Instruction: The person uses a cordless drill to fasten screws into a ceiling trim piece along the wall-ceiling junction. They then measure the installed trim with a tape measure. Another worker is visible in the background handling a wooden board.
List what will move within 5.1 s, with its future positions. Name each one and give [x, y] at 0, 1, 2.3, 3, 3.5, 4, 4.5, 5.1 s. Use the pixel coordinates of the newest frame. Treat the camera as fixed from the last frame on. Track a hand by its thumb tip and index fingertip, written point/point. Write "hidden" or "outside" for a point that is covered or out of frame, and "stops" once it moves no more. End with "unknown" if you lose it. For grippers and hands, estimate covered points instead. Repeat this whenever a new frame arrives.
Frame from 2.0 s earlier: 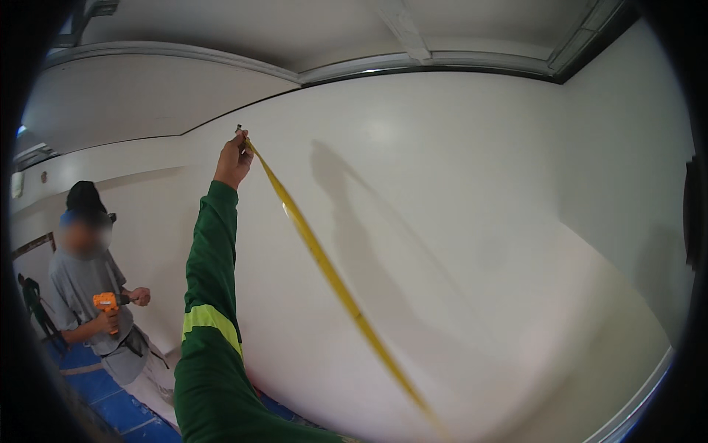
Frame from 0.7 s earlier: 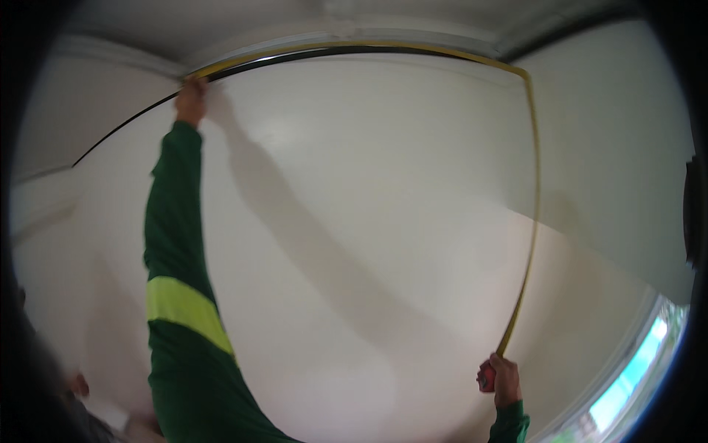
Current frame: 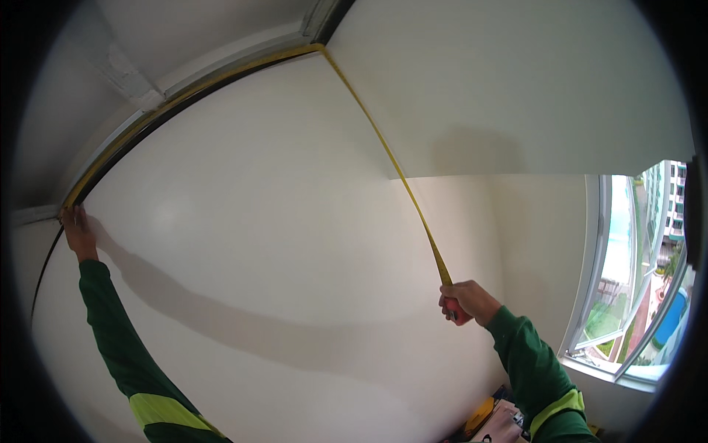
red tape measure with yellow blade: [454, 308] [435, 313] [425, 300] [418, 292] [419, 293] [431, 294] stops
left hand: [74, 209]/[68, 203] [59, 228]/[62, 220] [61, 250]/[63, 240] [59, 258]/[61, 249] [58, 255]/[64, 246] [105, 216]/[116, 208] [177, 152]/[182, 146] [174, 151]/[180, 147]
right hand: [443, 289]/[445, 305] [429, 290]/[427, 307] [429, 280]/[427, 300] [428, 278]/[427, 297] [427, 278]/[425, 296] [430, 279]/[430, 299] stops

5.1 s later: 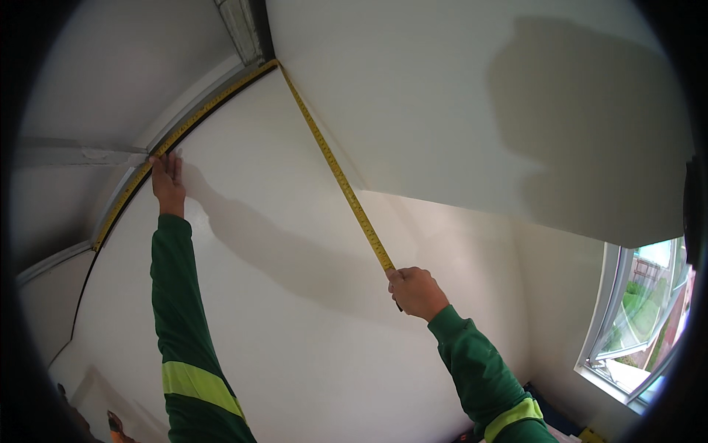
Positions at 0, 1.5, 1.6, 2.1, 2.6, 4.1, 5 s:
red tape measure with yellow blade: [396, 288] [403, 289] [404, 290] [407, 289] [503, 406] hidden hidden
left hand: [152, 157]/[161, 153] [154, 159]/[160, 155] [154, 158]/[160, 154] [156, 152]/[163, 149] [200, 241]/[204, 233] unknown
right hand: [392, 272]/[398, 292] [399, 274]/[401, 292] [400, 274]/[399, 290] [404, 271]/[408, 293] [511, 392]/[509, 398] unknown

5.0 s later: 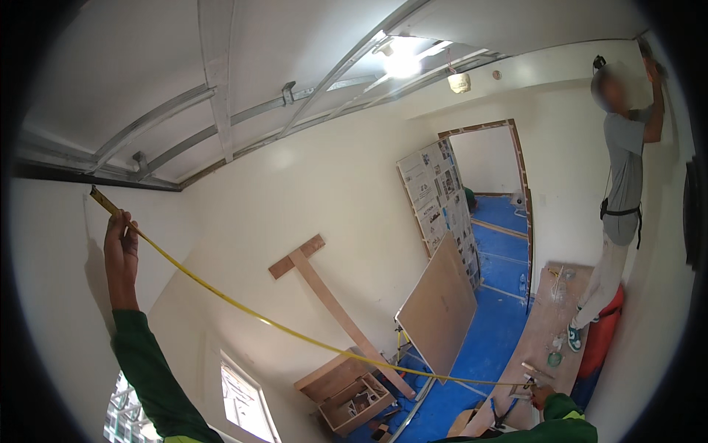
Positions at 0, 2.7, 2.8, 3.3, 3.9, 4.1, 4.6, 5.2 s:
red tape measure with yellow blade: [532, 389] [505, 197] [517, 194] [502, 190] [483, 194] [479, 194] [479, 197] [482, 199]
right hand: [528, 393]/[532, 398] [499, 180]/[501, 201] [501, 180]/[501, 203] [493, 175]/[494, 199] [484, 178]/[484, 200] stops

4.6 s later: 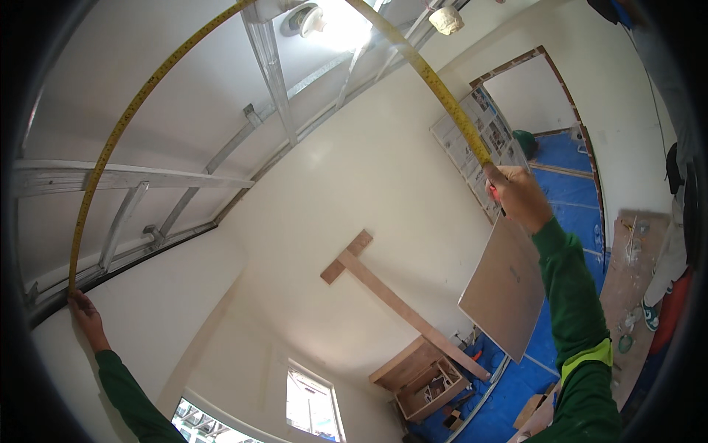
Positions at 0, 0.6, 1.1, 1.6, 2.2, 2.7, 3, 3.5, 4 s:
red tape measure with yellow blade: [493, 188] [497, 191] [493, 197] [499, 202] [508, 195] [508, 205] [489, 254] [444, 300] [422, 298]
left hand: [71, 297]/[72, 287] [71, 296]/[72, 287] [79, 293]/[76, 285] [74, 293]/[76, 283] [78, 289]/[79, 280] [82, 292]/[78, 289] [75, 291]/[78, 285] [74, 291]/[75, 283] [83, 311]/[88, 305]
right hand: [487, 161]/[495, 195] [491, 164]/[501, 198] [485, 165]/[495, 199] [489, 167]/[499, 201] [499, 168]/[510, 202] [500, 172]/[511, 204] [513, 185]/[526, 210] [514, 203]/[521, 222] [516, 213]/[519, 230]

